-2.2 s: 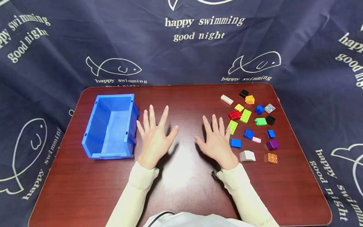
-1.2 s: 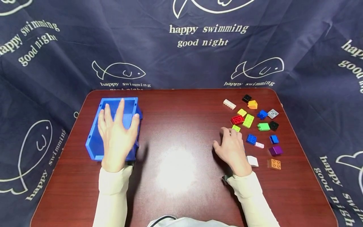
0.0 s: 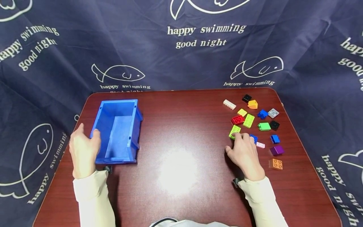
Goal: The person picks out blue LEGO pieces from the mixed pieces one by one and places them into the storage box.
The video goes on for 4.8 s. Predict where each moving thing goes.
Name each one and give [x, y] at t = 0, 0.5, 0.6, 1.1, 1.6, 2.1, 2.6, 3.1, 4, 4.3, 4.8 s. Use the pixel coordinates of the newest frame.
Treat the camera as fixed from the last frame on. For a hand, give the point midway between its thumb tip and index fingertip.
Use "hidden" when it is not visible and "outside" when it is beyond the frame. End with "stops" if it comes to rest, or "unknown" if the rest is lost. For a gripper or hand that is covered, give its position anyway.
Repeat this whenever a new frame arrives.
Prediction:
blue smooth-sided LEGO brick: [239, 147] [239, 147] [239, 147] [239, 147] [236, 146] [235, 146] [235, 146] [233, 145] [220, 139] [217, 137] [212, 137]
left hand: [88, 126] [92, 130] stops
right hand: [234, 142] [235, 142] [235, 142] [236, 143] [237, 145] [237, 147] [237, 147] [235, 146] [223, 139] [220, 138] [215, 137]

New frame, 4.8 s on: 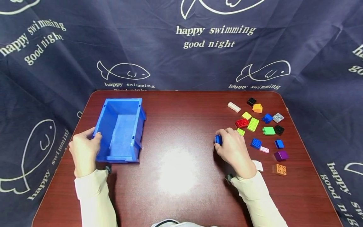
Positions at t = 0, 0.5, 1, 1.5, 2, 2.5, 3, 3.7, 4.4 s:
blue smooth-sided LEGO brick: [219, 139] [213, 137] [206, 135] [196, 133] [184, 132] [173, 131] [160, 128] [145, 127] [136, 128]
right hand: [220, 140] [214, 137] [207, 135] [197, 134] [186, 132] [174, 132] [162, 128] [147, 127] [139, 128]

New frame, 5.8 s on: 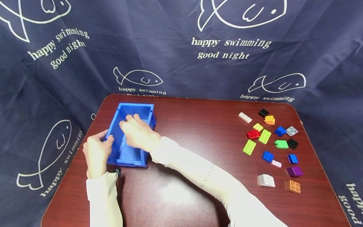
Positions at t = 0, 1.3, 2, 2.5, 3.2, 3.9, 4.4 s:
right hand: [127, 133] [132, 136] [131, 135] [131, 134] [136, 127] [185, 118] [229, 122]

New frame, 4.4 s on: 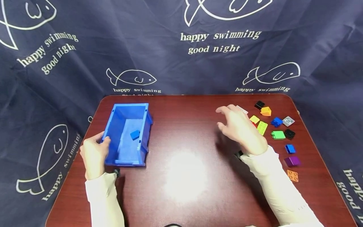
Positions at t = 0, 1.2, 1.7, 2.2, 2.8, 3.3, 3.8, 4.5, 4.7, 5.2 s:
dark blue square LEGO brick: [264, 149] [264, 149] [264, 146] [264, 146] [264, 146] [264, 146] [264, 146] [264, 143] [263, 143] [260, 138]
right hand: [222, 117] [267, 140] [265, 145] [266, 146] [266, 147] [265, 147] [265, 146] [266, 144] [265, 143] [261, 138]

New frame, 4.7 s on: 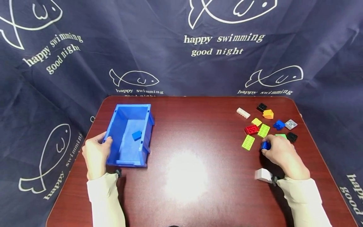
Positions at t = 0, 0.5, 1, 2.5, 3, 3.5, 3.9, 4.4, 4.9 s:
dark blue square LEGO brick: [265, 146] [262, 140] [238, 129] [138, 122] [125, 129] hidden hidden hidden [135, 155]
right hand: [267, 146] [263, 141] [238, 128] [138, 124] [126, 130] [127, 133] [129, 135] stops

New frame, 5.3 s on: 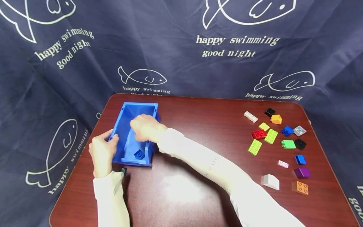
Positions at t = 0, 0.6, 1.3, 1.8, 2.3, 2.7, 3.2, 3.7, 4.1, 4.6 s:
right hand: [137, 133] [171, 108] [200, 106] [215, 109] [229, 112] [241, 114] [257, 113] [271, 113] [285, 118] [295, 124]

